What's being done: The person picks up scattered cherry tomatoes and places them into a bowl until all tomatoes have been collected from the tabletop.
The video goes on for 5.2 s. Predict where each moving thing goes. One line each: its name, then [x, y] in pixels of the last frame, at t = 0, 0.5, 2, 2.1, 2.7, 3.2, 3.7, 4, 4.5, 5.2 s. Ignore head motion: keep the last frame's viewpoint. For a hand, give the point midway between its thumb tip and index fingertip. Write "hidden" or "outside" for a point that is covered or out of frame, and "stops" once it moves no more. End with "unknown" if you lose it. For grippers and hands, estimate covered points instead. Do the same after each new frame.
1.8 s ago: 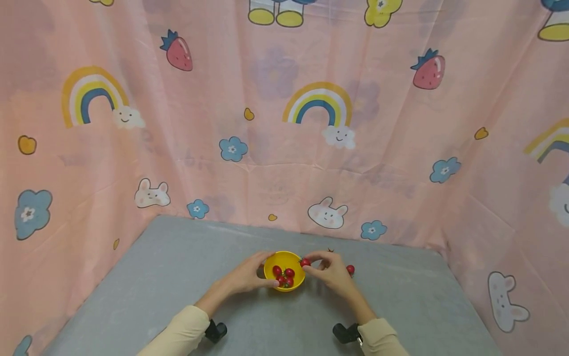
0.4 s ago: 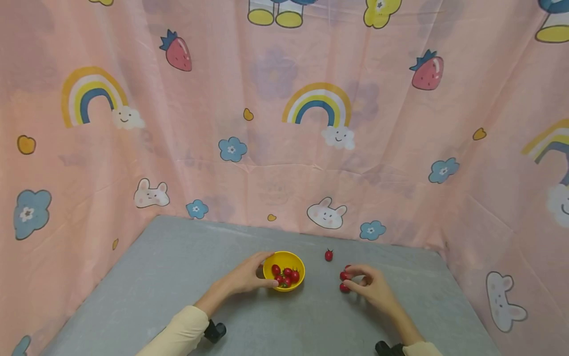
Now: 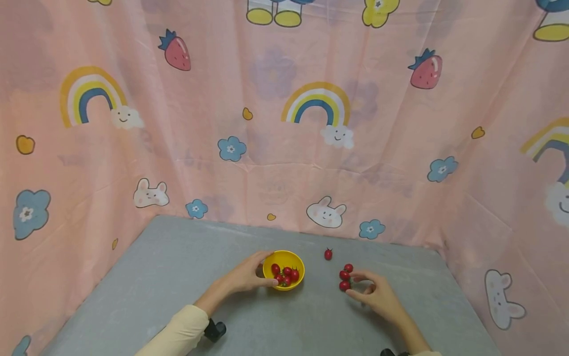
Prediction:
red cherry tomato: [344, 286] [344, 286] [348, 287] [349, 286] [348, 279] [334, 270] [322, 264] [313, 262] [298, 265] [286, 281]
right hand: [354, 281] [351, 283] [356, 287] [356, 286] [354, 278] [340, 269] [327, 264] [319, 262] [304, 264] [307, 266]

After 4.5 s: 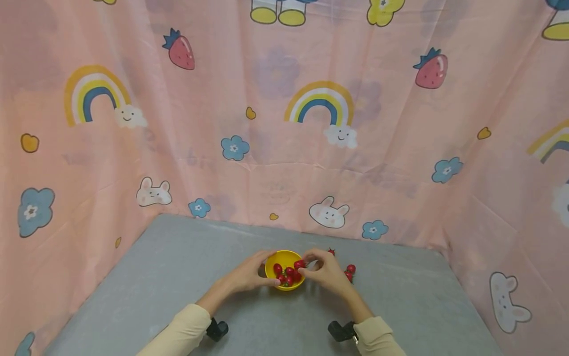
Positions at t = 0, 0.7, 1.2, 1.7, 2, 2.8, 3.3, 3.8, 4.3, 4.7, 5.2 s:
red cherry tomato: [300, 265] [288, 282] stops
right hand: [307, 265] [310, 266] [332, 269] [355, 274] [356, 275] [354, 275] stops

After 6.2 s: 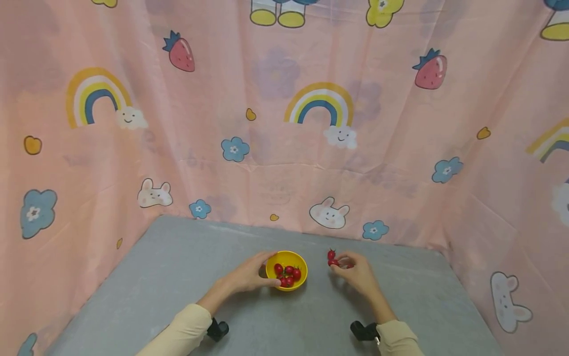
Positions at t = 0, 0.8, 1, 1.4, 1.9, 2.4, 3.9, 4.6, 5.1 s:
red cherry tomato: [333, 263] [310, 259] [306, 260] [300, 262] [290, 278] stops
right hand: [340, 262] [317, 259] [312, 259] [306, 261] [305, 263] [326, 264] [356, 267] stops

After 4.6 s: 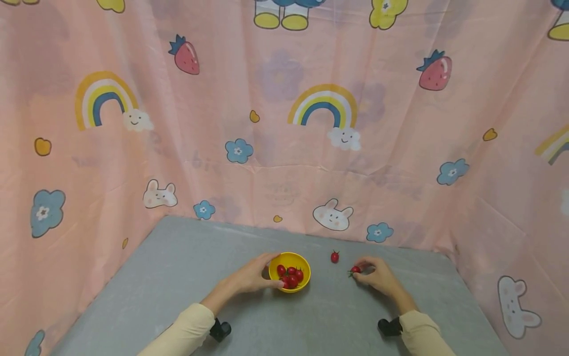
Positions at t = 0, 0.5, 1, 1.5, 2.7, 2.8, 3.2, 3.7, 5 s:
red cherry tomato: [356, 270] [358, 272] [355, 273] [343, 267] [311, 261] [309, 261] [293, 269] stops
right hand: [360, 270] [363, 272] [361, 274] [349, 268] [316, 263] [314, 263] [310, 262] [330, 260] [340, 254]

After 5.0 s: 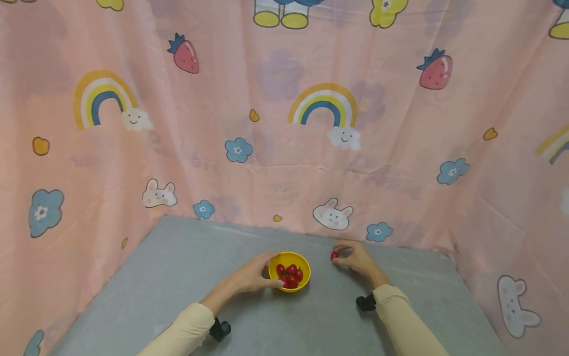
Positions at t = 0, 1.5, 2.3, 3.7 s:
red cherry tomato: [334, 256] [340, 255] [333, 257] [306, 265]
right hand: [340, 253] [346, 255] [339, 256] [312, 265]

